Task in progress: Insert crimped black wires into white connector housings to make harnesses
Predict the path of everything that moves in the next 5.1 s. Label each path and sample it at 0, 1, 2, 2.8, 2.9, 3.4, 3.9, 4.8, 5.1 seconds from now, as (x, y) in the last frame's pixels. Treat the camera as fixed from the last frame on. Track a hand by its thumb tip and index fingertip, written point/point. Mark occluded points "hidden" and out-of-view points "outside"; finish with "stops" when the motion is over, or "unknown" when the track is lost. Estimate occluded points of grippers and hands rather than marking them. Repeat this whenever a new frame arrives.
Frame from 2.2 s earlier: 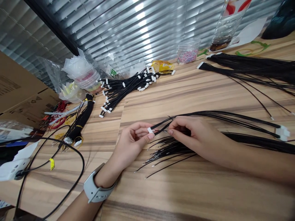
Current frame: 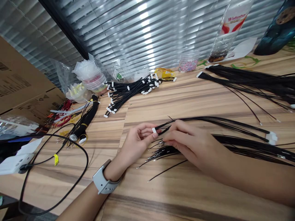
black wire harness with white connectors: (214, 120) (221, 122) (222, 123) (224, 123) (224, 123) (224, 122) (215, 121) (217, 121) (218, 121)
crimped black wire: (221, 137) (226, 136) (227, 135) (228, 136) (228, 135) (228, 135) hidden hidden hidden
left hand: (160, 135)/(158, 128) (165, 139)/(164, 131) (165, 140)/(164, 133) (167, 141)/(167, 134) (167, 141)/(166, 134) (168, 145)/(172, 141) (158, 134)/(157, 127) (163, 139)/(162, 132) (163, 139)/(162, 132)
right hand: (170, 137)/(165, 142) (172, 134)/(166, 122) (170, 139)/(163, 121) (168, 136)/(168, 128) (169, 137)/(167, 128) (172, 139)/(166, 138) (167, 151)/(169, 151) (173, 133)/(172, 136) (173, 134)/(173, 139)

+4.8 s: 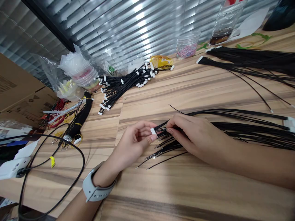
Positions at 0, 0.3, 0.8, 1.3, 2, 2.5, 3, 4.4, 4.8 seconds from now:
left hand: (160, 135)/(159, 128) (160, 136)/(159, 128) (160, 135)/(158, 127) (160, 136)/(160, 128) (161, 137)/(161, 129) (162, 138)/(161, 130) (164, 138)/(163, 131) (159, 133)/(157, 124) (162, 136)/(160, 128)
right hand: (170, 128)/(169, 131) (171, 129)/(171, 135) (171, 129)/(171, 135) (171, 130)/(171, 135) (171, 131)/(172, 135) (170, 133)/(171, 137) (170, 131)/(171, 135) (171, 131)/(168, 136) (173, 134)/(165, 131)

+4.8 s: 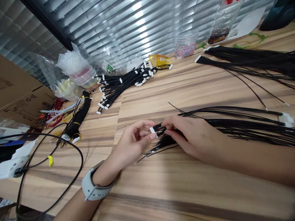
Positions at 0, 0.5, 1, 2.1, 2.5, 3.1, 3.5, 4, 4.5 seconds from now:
right hand: (170, 132)/(163, 129) (170, 130)/(160, 120) (171, 126)/(161, 125) (169, 133)/(158, 132) (169, 129)/(162, 130) (169, 134)/(165, 138) (167, 136)/(164, 138) (167, 138)/(167, 140) (171, 133)/(167, 138)

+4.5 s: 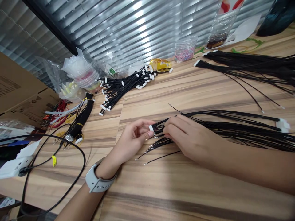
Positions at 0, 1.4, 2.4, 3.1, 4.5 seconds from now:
black wire harness with white connectors: (218, 114) (216, 115) (221, 116) (223, 116) (221, 118)
left hand: (156, 133)/(156, 125) (159, 134)/(159, 127) (160, 137)/(160, 128) (160, 137)/(161, 128) (159, 140)/(162, 130)
right hand: (171, 134)/(167, 139) (168, 130)/(167, 135) (169, 135)/(166, 139) (165, 138)/(157, 136) (163, 145)/(176, 152)

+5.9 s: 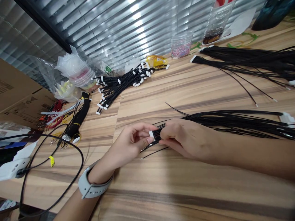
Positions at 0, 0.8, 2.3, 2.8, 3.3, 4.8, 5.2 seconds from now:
black wire harness with white connectors: (219, 114) (220, 114) (216, 111) (216, 111) (217, 111) (217, 111) (192, 113)
left hand: (156, 139)/(158, 130) (158, 140)/(159, 132) (155, 139)/(158, 130) (155, 140)/(161, 131) (157, 134)/(156, 128) (153, 130)/(154, 119) (195, 166)/(169, 107)
right hand: (160, 140)/(166, 144) (164, 138)/(164, 146) (162, 133)/(162, 138) (163, 133)/(165, 139) (168, 127)/(165, 132) (161, 131)/(154, 118) (164, 91)/(160, 102)

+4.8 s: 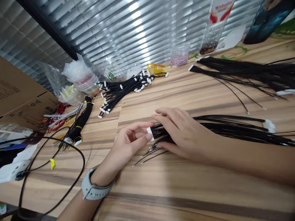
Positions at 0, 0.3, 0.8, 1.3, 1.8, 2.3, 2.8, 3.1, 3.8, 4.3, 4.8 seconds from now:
black wire harness with white connectors: (210, 118) (187, 119) (215, 80) (256, 19) (168, 115) (159, 124) (161, 124) (165, 121) (166, 120) (168, 121) (169, 121)
crimped black wire: hidden hidden hidden hidden hidden hidden (201, 136) (199, 134) (193, 127) (194, 127) (195, 127)
left hand: (153, 134)/(154, 124) (192, 169)/(167, 113) (207, 155)/(192, 120) (194, 160)/(187, 130) (146, 129)/(143, 120) (138, 138)/(135, 126) (139, 136)/(136, 129) (142, 137)/(140, 130) (143, 138)/(141, 132) (143, 138)/(143, 133) (144, 138)/(146, 133)
right hand: (160, 135)/(154, 123) (163, 100)/(159, 108) unknown

